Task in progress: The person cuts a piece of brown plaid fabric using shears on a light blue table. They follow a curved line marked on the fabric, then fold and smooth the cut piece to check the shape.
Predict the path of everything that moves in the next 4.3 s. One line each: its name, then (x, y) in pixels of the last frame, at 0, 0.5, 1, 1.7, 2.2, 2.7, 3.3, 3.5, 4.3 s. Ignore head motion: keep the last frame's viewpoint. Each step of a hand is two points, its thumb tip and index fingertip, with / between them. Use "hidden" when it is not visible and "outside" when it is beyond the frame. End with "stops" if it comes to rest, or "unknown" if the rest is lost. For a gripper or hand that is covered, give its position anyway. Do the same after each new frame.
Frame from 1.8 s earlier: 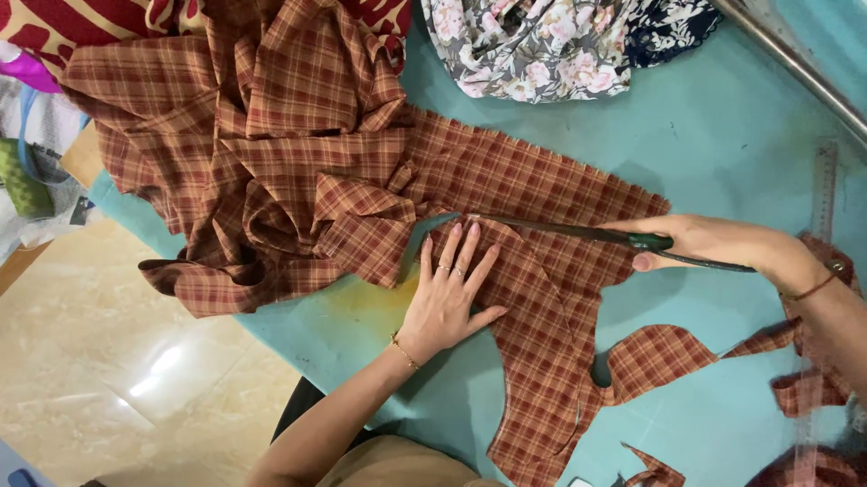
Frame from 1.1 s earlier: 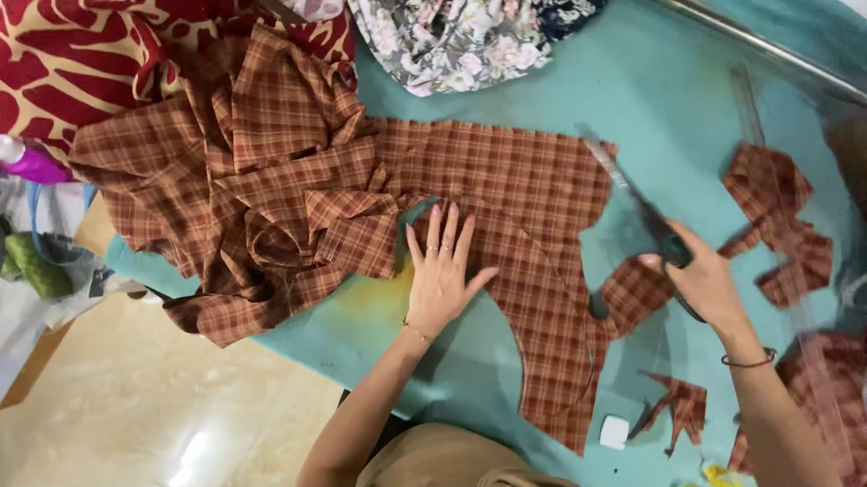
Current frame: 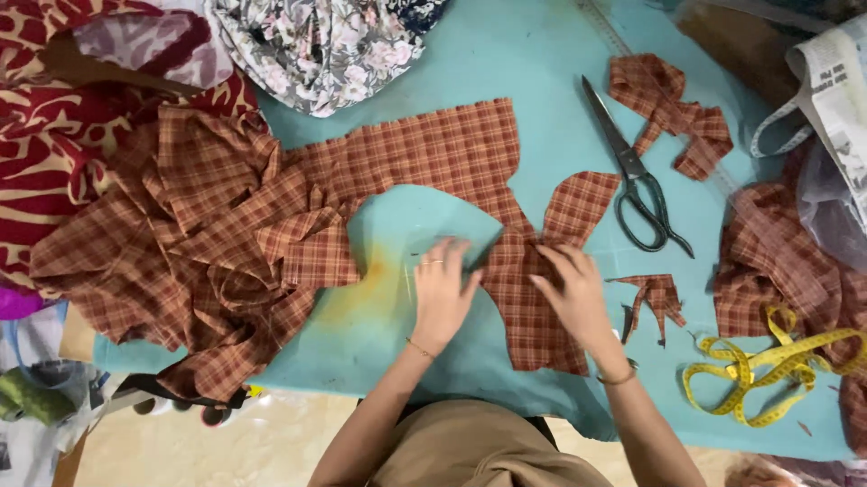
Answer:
small curved plaid piece: (528, 300) (542, 298) (734, 161) stops
large plaid fabric remnant: (251, 237) (251, 237) (256, 221) (296, 225) (386, 181) (460, 145) (552, 67) (578, 56) (607, 73)
plaid sleeve piece: (95, 277) (95, 277) (95, 277) (95, 277) (95, 277) (95, 277) (86, 266) (117, 271) (408, 257)
jagged plaid scrap: (654, 300) (654, 300) (654, 300) (654, 300) (654, 300) (654, 300) (654, 300) (654, 300) (690, 317)
left hand: (483, 273)/(467, 250) (489, 284)/(487, 270) (298, 293)/(258, 274) (384, 303)/(377, 287) (304, 267)/(286, 238) (310, 231)/(278, 198) (235, 241)/(196, 211) (185, 231)/(133, 204) (496, 322)/(502, 272)
right hand: (536, 278)/(546, 247) (564, 259)/(566, 248) (573, 256)/(597, 222) (421, 309)/(415, 261) unknown

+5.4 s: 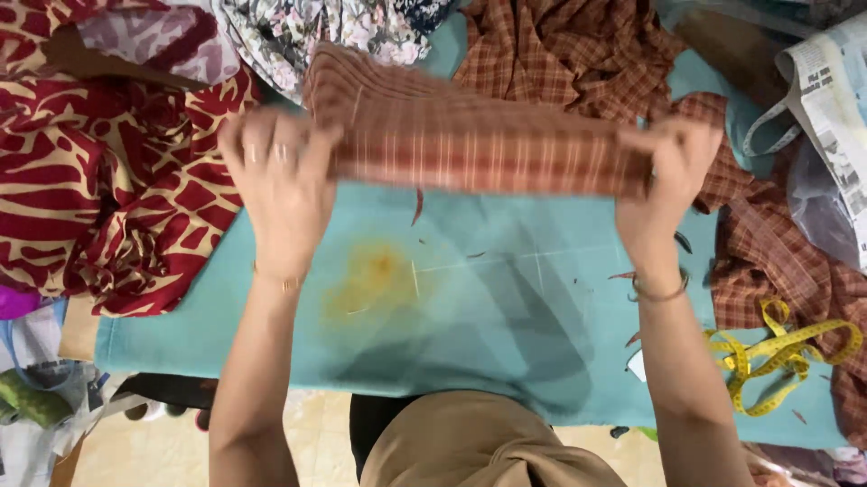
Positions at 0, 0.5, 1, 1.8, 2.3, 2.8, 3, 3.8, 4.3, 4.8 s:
plaid sleeve piece: (467, 135) (448, 193) (445, 203) (423, 230) (450, 180) (485, 177) (451, 133) stops
long plaid garment panel: (765, 264) (765, 264) (765, 264) (765, 264) (765, 264) (765, 264) (789, 262) (539, 218) (498, 245) (488, 252)
left hand: (324, 153)/(334, 137) (435, 296)/(427, 255) (497, 300)/(500, 277) (355, 258)/(325, 242) (350, 187)/(343, 174) (374, 168)/(346, 137) (381, 196)/(350, 163) (432, 227)/(454, 210) (379, 211)/(372, 199) (516, 312)/(519, 254)
right hand: (626, 157)/(621, 144) (550, 303)/(529, 284) (529, 280)/(524, 249) (458, 176)/(464, 145) (529, 193)/(543, 183) (626, 209)/(637, 195) (711, 233)/(734, 224) (480, 289)/(472, 270) (575, 288)/(591, 253) (586, 280)/(593, 262)

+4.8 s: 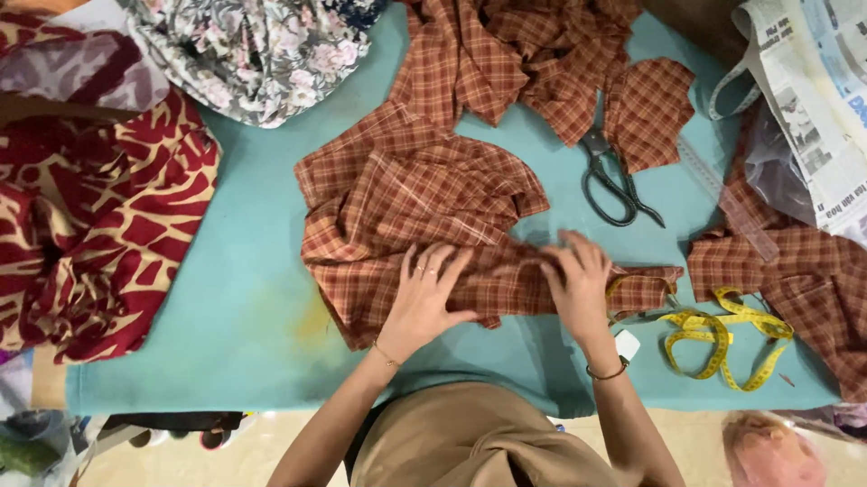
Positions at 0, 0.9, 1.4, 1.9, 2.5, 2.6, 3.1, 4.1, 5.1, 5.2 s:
plaid sleeve piece: (366, 149) (366, 149) (366, 149) (366, 149) (366, 149) (366, 149) (366, 149) (407, 109) (320, 228) (320, 225)
long plaid garment panel: (433, 257) (418, 282) (307, 243) (290, 225) (355, 250) (361, 250) (360, 259) (348, 252) (369, 271) (514, 208)
left hand: (472, 313)/(465, 254) (325, 275)/(326, 246) outside outside (74, 388)/(70, 390) (70, 402)/(70, 398) (55, 421)/(47, 414) (4, 329)/(10, 342) (346, 261)/(333, 230) (330, 254)/(314, 223)
right hand: (542, 270)/(545, 251) (570, 333)/(554, 314) (670, 170)/(663, 162) (742, 190)/(750, 171) (717, 251)/(720, 238) (720, 251)/(725, 238) (658, 243)/(666, 190) (492, 79)/(495, 92) (511, 104)/(496, 103) (468, 121)/(463, 107)

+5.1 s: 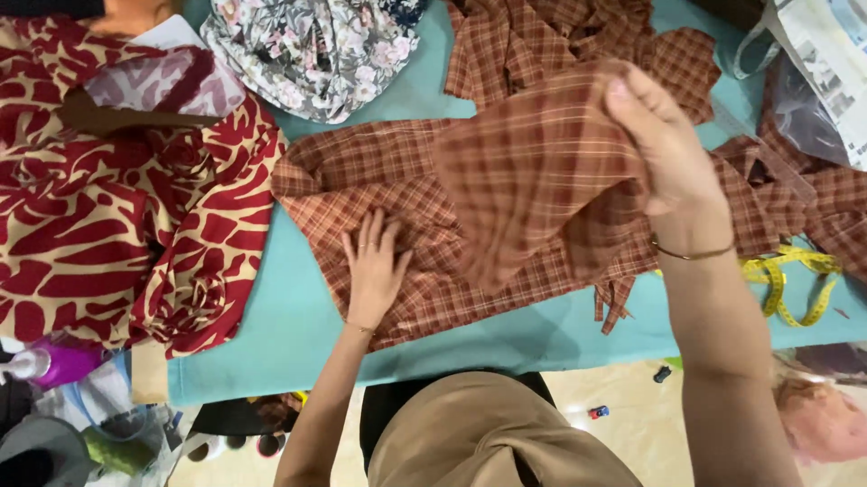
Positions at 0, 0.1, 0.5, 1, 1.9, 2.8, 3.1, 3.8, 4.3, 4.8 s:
plaid sleeve piece: (535, 176) (490, 185) (437, 234) (526, 233) (526, 233) (526, 233) (512, 232) (539, 235) (525, 215) (525, 215)
long plaid garment panel: (440, 257) (594, 188) stops
plaid sleeve piece: hidden hidden hidden outside outside (471, 253) (478, 265) (478, 265) (526, 246) (541, 253)
left hand: (409, 251)/(397, 222) (392, 246)/(377, 216) (344, 186)/(332, 163) (414, 210)/(398, 177) (454, 215)/(448, 187) (383, 240)/(366, 227) (479, 273)/(462, 241) (420, 210)/(408, 180) (471, 239)/(466, 233) (438, 237)/(431, 221)
right hand: (608, 85)/(590, 85) (552, 106)/(543, 94) (531, 194)/(535, 179) (794, 262)/(819, 255) outside (544, 283)/(563, 251) (552, 266)/(563, 259) (611, 250)/(614, 253) (592, 249)/(615, 205) (570, 223)/(570, 204)

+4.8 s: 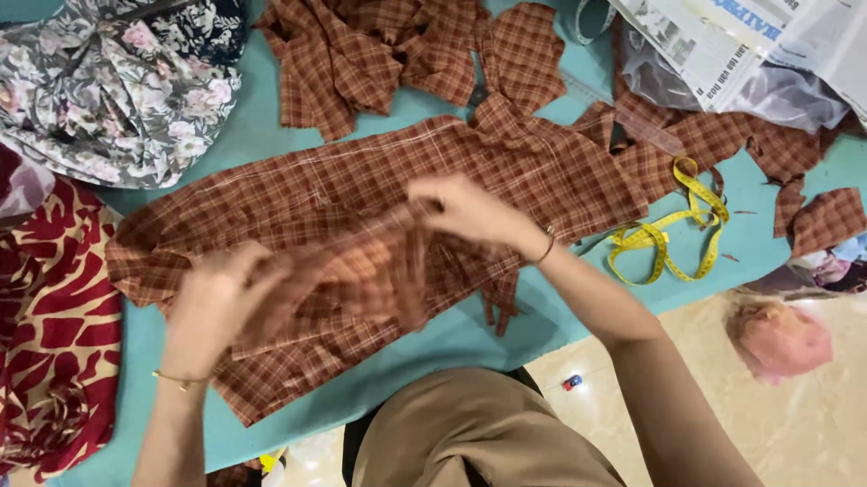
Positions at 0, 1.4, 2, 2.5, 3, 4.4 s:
long plaid panel with darts: (677, 135) (698, 126) (699, 144) (771, 96) (515, 201) (304, 277)
left hand: (287, 279)/(277, 264) (379, 292)/(365, 261) (387, 289)/(373, 257) (391, 284)/(377, 255) (341, 282)/(350, 254) (229, 305)/(214, 280)
right hand: (426, 219)/(417, 201) (684, 153)/(700, 133) (777, 116)/(779, 120) (780, 101)/(829, 83) (396, 325)/(395, 316) (556, 189)/(555, 184)

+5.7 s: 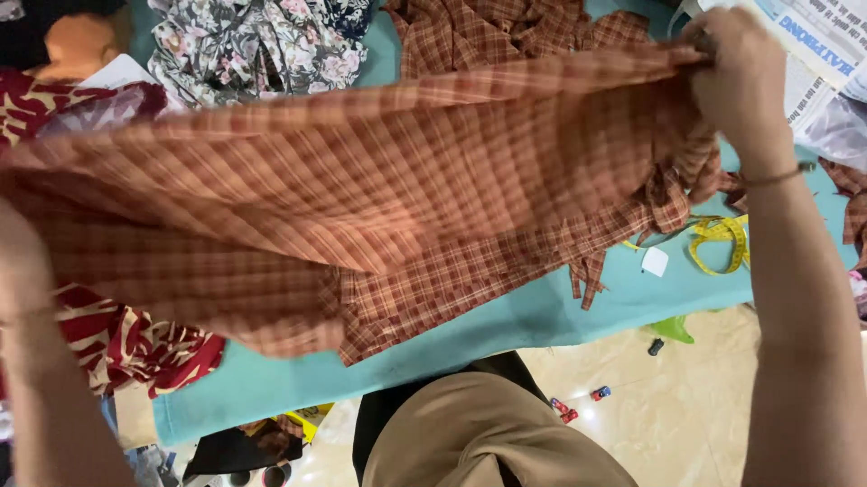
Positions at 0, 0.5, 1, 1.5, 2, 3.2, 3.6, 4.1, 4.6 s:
long plaid panel with darts: (366, 183) (350, 186) (342, 203) (325, 197) (345, 229) (351, 223) (332, 263) (352, 270) (325, 258)
right hand: (714, 67)/(703, 53) (667, 164)/(658, 159) (565, 190)/(571, 175) (501, 238)/(502, 228) (668, 186)/(669, 183) (571, 221)/(569, 224) (400, 395)/(405, 393) (435, 291)/(426, 264) (653, 146)/(666, 137)

